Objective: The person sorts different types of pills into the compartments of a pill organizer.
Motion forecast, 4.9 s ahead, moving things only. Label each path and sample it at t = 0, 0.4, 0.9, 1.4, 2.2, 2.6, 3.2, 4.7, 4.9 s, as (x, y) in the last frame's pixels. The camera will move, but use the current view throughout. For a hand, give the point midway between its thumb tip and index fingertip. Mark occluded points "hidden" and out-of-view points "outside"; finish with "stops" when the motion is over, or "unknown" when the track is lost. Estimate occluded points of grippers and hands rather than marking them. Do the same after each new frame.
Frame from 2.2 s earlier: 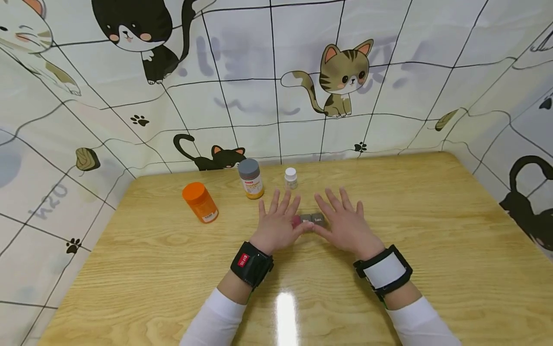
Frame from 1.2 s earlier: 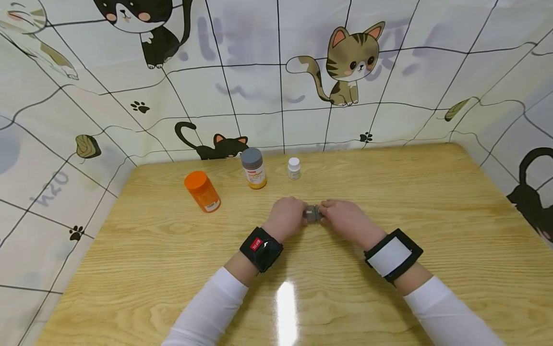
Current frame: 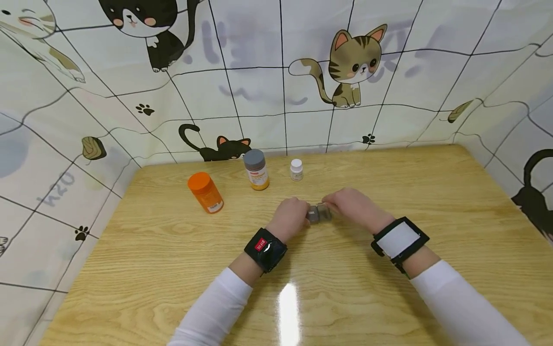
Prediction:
orange pill bottle: (208, 196) (208, 196) (208, 196) (208, 196) (208, 196) (208, 196) (294, 215) (321, 244) (321, 243)
orange bottle cap: (200, 182) (200, 182) (200, 182) (200, 182) (200, 182) (200, 181) (289, 197) (321, 227) (321, 226)
left hand: (312, 220) (312, 219) (312, 218) (311, 219) (193, 176) (210, 190) (297, 208) (328, 239) (328, 239)
right hand: (329, 207) (323, 190) (323, 190) (335, 192) (343, 235) (341, 249) (343, 238) (321, 229) (322, 225)

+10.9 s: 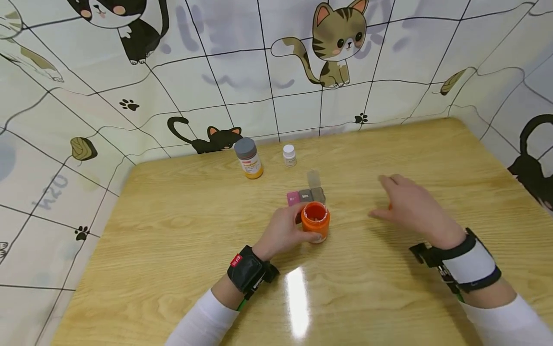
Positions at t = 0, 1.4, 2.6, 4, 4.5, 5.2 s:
orange pill bottle: (315, 224) (316, 222) (333, 181) (334, 186) (327, 218) (322, 219)
left hand: (324, 224) (301, 202) stops
right hand: (375, 202) (316, 223) (333, 180) (338, 185) (328, 215) (321, 219)

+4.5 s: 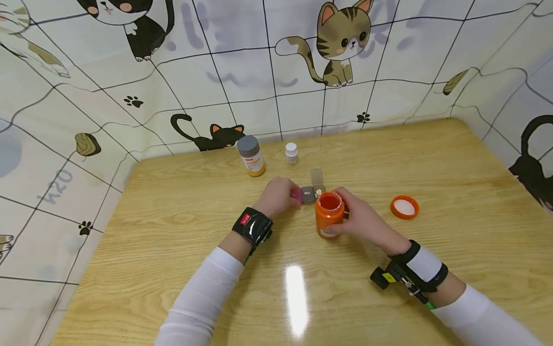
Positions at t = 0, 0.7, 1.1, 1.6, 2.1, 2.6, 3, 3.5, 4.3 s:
orange bottle cap: (404, 207) (404, 207) (404, 207) (404, 207) (404, 207) (407, 206) (372, 195) (345, 198) (325, 205)
left hand: (304, 199) (303, 197) (313, 190) (332, 213) stops
right hand: (330, 213) (323, 217) (323, 217) (324, 217) (410, 186) (409, 207) (372, 197) (344, 201) (321, 213)

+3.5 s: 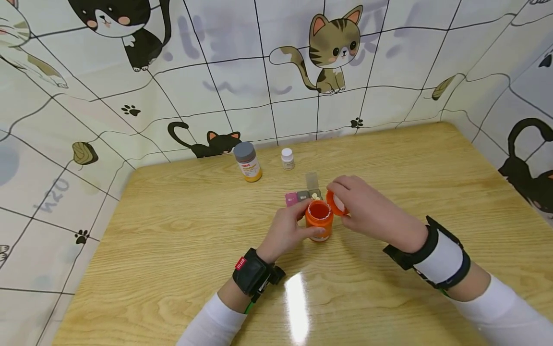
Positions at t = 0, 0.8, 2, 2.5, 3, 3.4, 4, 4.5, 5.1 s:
orange pill bottle: (320, 222) (319, 223) (319, 223) (320, 223) (319, 222) (319, 223) (320, 222) (328, 212) (396, 157)
orange bottle cap: (338, 201) (319, 208) (319, 208) (320, 209) (319, 208) (319, 209) (319, 208) (330, 198) (401, 141)
right hand: (338, 204) (316, 217) (319, 209) (321, 202) (319, 210) (323, 211) (320, 221) (329, 208) (399, 155)

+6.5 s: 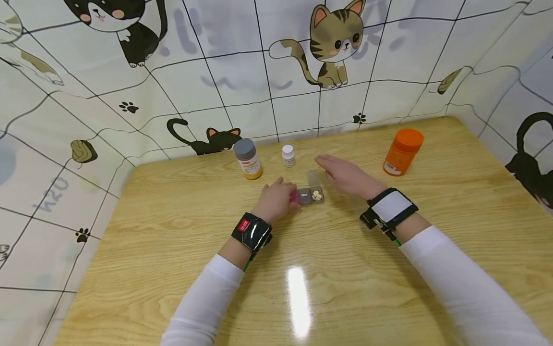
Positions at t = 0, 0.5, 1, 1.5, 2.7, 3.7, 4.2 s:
right hand: (324, 164) (321, 175) (324, 202) (323, 209) (317, 203) (310, 204) (312, 204)

